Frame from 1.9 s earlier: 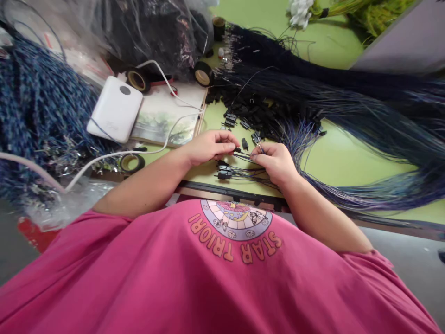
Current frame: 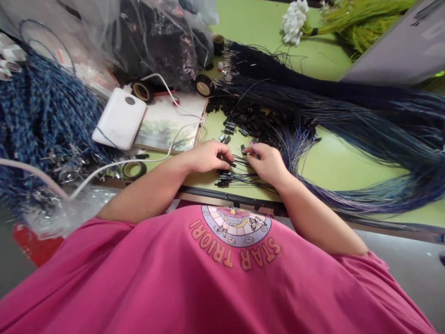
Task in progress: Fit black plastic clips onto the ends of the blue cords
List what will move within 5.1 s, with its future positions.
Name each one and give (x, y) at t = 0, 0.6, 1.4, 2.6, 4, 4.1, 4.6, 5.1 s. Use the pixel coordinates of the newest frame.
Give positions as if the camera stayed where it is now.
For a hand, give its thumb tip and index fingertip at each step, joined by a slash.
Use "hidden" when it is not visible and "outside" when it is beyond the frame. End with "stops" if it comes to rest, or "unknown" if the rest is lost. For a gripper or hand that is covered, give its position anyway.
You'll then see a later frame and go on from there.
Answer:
left hand: (231, 168)/(233, 163) (235, 166)/(235, 159) (238, 163)/(238, 158) (231, 157)/(233, 149) (238, 159)/(237, 155) (238, 160)/(237, 157) (232, 165)/(232, 162) (233, 163)/(234, 159)
right hand: (248, 157)/(244, 157) (251, 156)/(248, 158) (254, 162)/(250, 167) (246, 158)/(249, 166) (246, 161)/(249, 169) (244, 161)/(248, 169) (249, 151)/(249, 160) (252, 155)/(249, 156)

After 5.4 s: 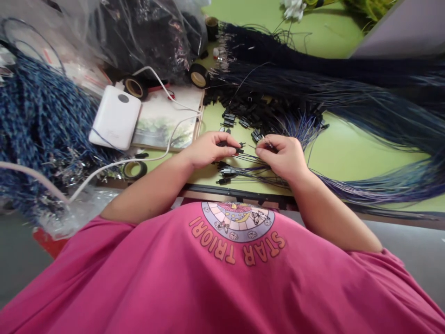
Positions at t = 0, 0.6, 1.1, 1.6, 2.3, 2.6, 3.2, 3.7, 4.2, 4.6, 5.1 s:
left hand: (238, 154)/(238, 149) (237, 154)/(238, 150) (237, 157)/(238, 153) (240, 155)/(239, 152) (222, 144)/(226, 141) (236, 160)/(235, 150) (242, 145)/(244, 146) (238, 151)/(239, 147) (239, 152)/(237, 148) (237, 151)/(237, 148) (229, 163)/(230, 159)
right hand: (256, 150)/(254, 154) (254, 154)/(254, 160) (249, 156)/(250, 163) (247, 156)/(249, 162) (249, 154)/(242, 156) (250, 155)/(251, 158) (251, 154)/(250, 159) (255, 152)/(256, 158) (257, 152)/(259, 159) (256, 153)/(256, 160) (251, 150)/(248, 151)

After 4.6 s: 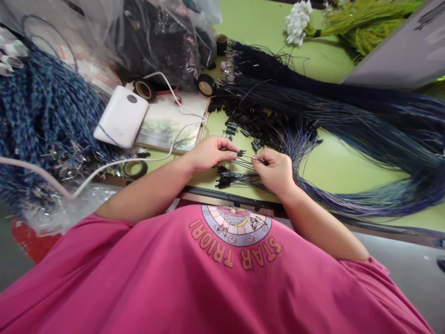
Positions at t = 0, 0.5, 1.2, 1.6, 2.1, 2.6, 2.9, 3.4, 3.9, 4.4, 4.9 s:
left hand: (238, 158)/(237, 154) (229, 168)/(230, 164) (236, 163)/(237, 158) (238, 161)/(237, 157) (241, 165)/(240, 161) (220, 160)/(231, 152) (229, 165)/(235, 150) (238, 153)/(234, 151) (238, 150)/(230, 148) (239, 152)/(241, 153) (238, 153)/(238, 154)
right hand: (255, 161)/(255, 167) (250, 158)/(248, 158) (254, 160)/(252, 165) (254, 159)/(253, 165) (247, 163)/(248, 169) (244, 165)/(239, 169) (247, 166)/(242, 164) (249, 163)/(249, 166) (252, 160)/(252, 165) (251, 160)/(251, 165) (249, 154)/(250, 163)

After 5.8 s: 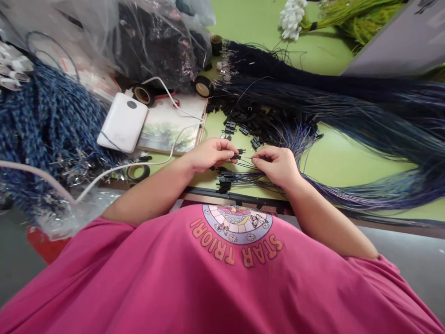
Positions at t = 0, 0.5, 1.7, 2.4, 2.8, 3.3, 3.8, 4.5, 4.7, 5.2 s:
handful of thin blue cords: (248, 163) (247, 163) (239, 163) (242, 166) (243, 166) (242, 166) stops
left hand: (236, 156)/(236, 154) (236, 155)/(236, 155) (215, 149)/(217, 146) (227, 157)/(230, 152) (232, 160)/(236, 155) (234, 166)/(238, 162) (232, 167)/(237, 165) (228, 171)/(231, 168) (226, 175)/(230, 174) (229, 176)/(231, 174)
right hand: (254, 159)/(252, 162) (254, 161)/(250, 167) (243, 161)/(240, 166) (246, 161)/(242, 167) (247, 162)/(244, 168) (241, 166)/(240, 174) (241, 167)/(240, 173) (246, 155)/(242, 160) (244, 160)/(242, 163) (243, 161)/(243, 164)

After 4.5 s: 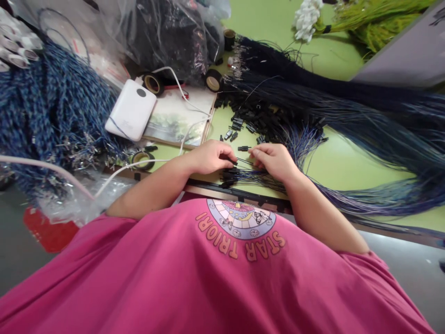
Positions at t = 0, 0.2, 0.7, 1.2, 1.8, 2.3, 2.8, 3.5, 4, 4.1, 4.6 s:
left hand: (234, 166)/(236, 164) (231, 170)/(234, 170) (234, 172)/(236, 170) (243, 164)/(242, 158) (245, 166)/(244, 161) (236, 183)/(239, 181) (244, 149)/(250, 148) (241, 149)/(241, 148) (246, 158)/(245, 154) (246, 156)/(245, 152) (234, 172)/(237, 172)
right hand: (252, 153)/(247, 158) (249, 158)/(246, 160) (248, 158)/(247, 162) (254, 159)/(249, 163) (251, 162)/(247, 166) (259, 158)/(253, 147) (259, 154)/(251, 153) (255, 159)/(252, 165) (250, 159)/(250, 167) (249, 157)/(249, 164) (250, 158)/(248, 161)

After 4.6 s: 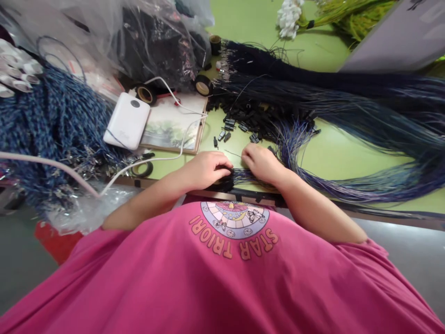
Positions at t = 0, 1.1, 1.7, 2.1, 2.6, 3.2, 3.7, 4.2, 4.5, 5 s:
black tape roll: (142, 169) (142, 169) (142, 169) (139, 169) (213, 176) (282, 181) (316, 185) (336, 224) (354, 153) outside
large bundle of blue cords: (337, 187) (337, 187) (337, 187) (337, 187) (337, 187) (337, 187) (362, 194) (348, 184) (390, 156) (404, 45)
handful of thin blue cords: (240, 157) (249, 153) (253, 149) (247, 158) hidden hidden hidden hidden hidden hidden
black plastic clip: (216, 142) (244, 151) (242, 150) (229, 158) hidden hidden hidden hidden hidden hidden
left hand: (229, 171)/(232, 171) (244, 152)/(243, 150) (232, 158)/(235, 150) (152, 184)/(148, 171) (212, 192)/(218, 187) (276, 182)/(272, 175) (308, 181)/(300, 179) (280, 163)/(285, 162) (308, 129)/(316, 128) (337, 85)/(371, 35)
right hand: (244, 156)/(243, 159) (251, 154)/(249, 159) (256, 149)/(255, 153) (250, 153)/(246, 151) (233, 197)/(222, 193) (275, 190)/(275, 196) (309, 189)/(311, 193) (351, 212)/(346, 211) (395, 133)/(354, 135) (429, 49)/(407, 54)

